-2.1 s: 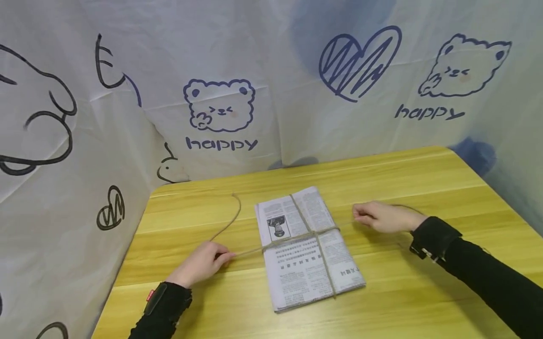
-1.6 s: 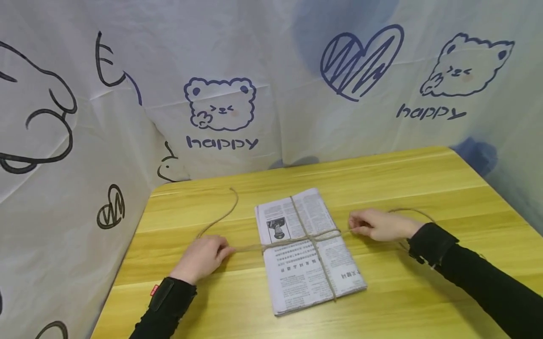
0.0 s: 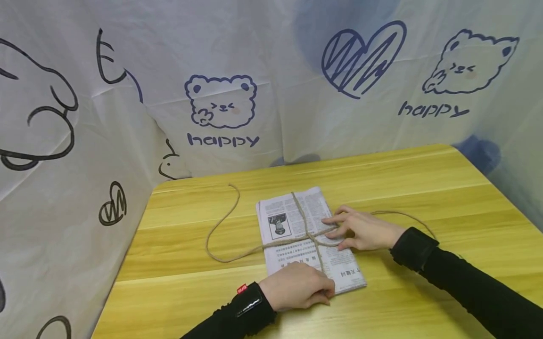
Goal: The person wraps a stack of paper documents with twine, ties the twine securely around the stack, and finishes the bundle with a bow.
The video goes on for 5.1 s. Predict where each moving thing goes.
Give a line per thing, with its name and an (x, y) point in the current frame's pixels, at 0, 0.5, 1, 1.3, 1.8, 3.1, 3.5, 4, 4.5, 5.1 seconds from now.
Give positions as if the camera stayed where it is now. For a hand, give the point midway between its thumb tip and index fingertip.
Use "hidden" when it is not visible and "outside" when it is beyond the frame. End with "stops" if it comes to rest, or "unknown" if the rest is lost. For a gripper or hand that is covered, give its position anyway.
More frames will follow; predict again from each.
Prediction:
stack of folded newspapers: (309, 247) (308, 245) (309, 244) (309, 244) (316, 251) (320, 251) stops
left hand: (324, 295) (302, 298) (266, 241) (260, 239) (247, 247) (249, 237) (248, 226) (232, 222) (216, 225) (214, 235)
right hand: (326, 239) (327, 241) (336, 226) (338, 219) (353, 225) (365, 242) (361, 216) (370, 207) (377, 208) (386, 224)

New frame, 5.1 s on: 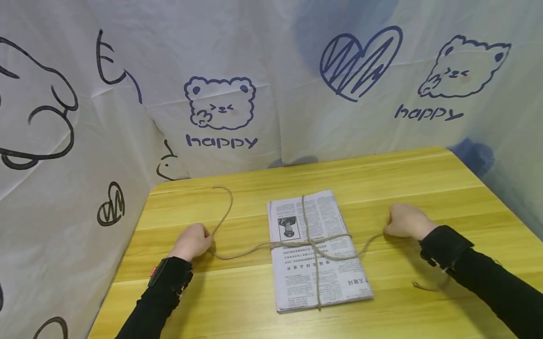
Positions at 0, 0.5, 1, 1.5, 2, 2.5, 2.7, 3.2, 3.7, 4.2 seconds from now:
left hand: (212, 236) (213, 195) (228, 176) (245, 148) (253, 141) (281, 152) (290, 168) (289, 192) (281, 187) (288, 179)
right hand: (383, 225) (373, 217) (364, 195) (337, 153) (314, 163) (302, 165) (304, 161) (305, 163) (310, 168) (312, 171)

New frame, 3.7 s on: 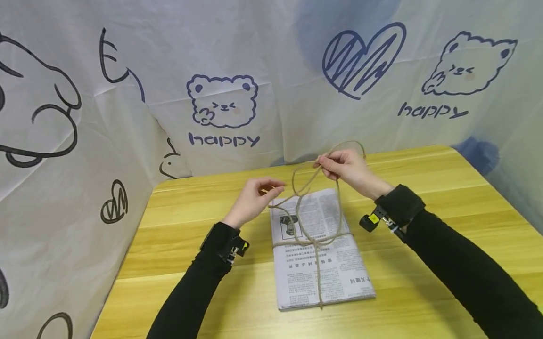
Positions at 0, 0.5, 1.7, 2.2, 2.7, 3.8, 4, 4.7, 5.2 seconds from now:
left hand: (283, 186) (290, 178) (273, 183) (300, 206) (292, 196) (294, 208) (297, 211) (299, 218) (295, 216)
right hand: (313, 166) (315, 170) (316, 174) (322, 168) (320, 169) (315, 182) (316, 184) (327, 197) (332, 202)

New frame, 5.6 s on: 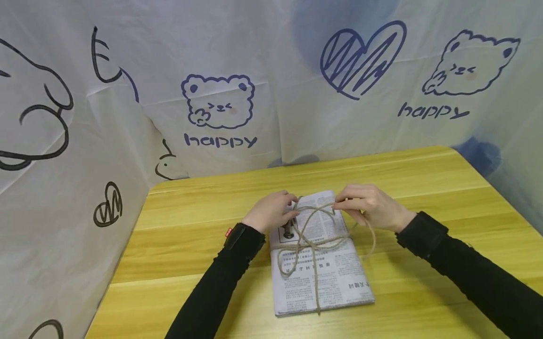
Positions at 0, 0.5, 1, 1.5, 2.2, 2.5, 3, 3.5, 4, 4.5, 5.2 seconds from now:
brown twine: (311, 245) (312, 245) (312, 245) (313, 244) (311, 243) (311, 243) (311, 244) (311, 246) (310, 245) (310, 243) (302, 238)
left hand: (295, 206) (295, 210) (288, 201) (266, 192) (212, 196) (186, 213) (193, 238) (241, 230) (283, 261) (270, 233) (229, 240)
right hand: (332, 205) (334, 207) (336, 204) (347, 196) (373, 175) (393, 168) (387, 194) (368, 202) (330, 258) (338, 228) (368, 225)

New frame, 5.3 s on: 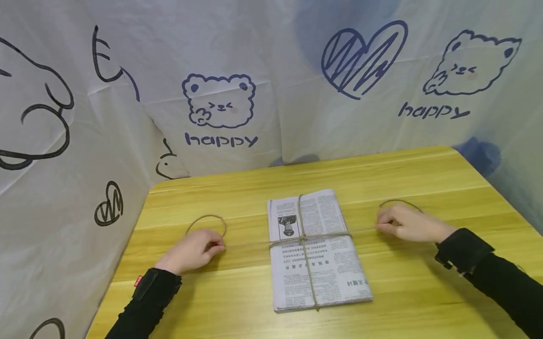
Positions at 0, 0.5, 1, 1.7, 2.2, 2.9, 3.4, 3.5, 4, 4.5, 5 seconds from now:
left hand: (226, 244) (256, 239) (275, 240) (269, 238) (264, 239) (269, 235) (268, 236) (268, 237) (256, 233) (253, 239) (261, 230)
right hand: (373, 228) (346, 229) (332, 234) (341, 236) (344, 240) (339, 241) (340, 235) (340, 233) (350, 221) (350, 237) (353, 248)

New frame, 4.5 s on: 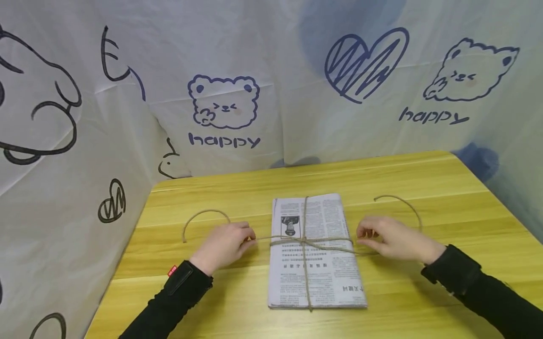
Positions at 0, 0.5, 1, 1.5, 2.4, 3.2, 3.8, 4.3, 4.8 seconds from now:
left hand: (254, 239) (262, 229) (288, 207) (285, 209) (280, 214) (279, 219) stops
right hand: (351, 238) (353, 250) (361, 242) (402, 210) (390, 190) (328, 190) (343, 232) (317, 194) (298, 198)

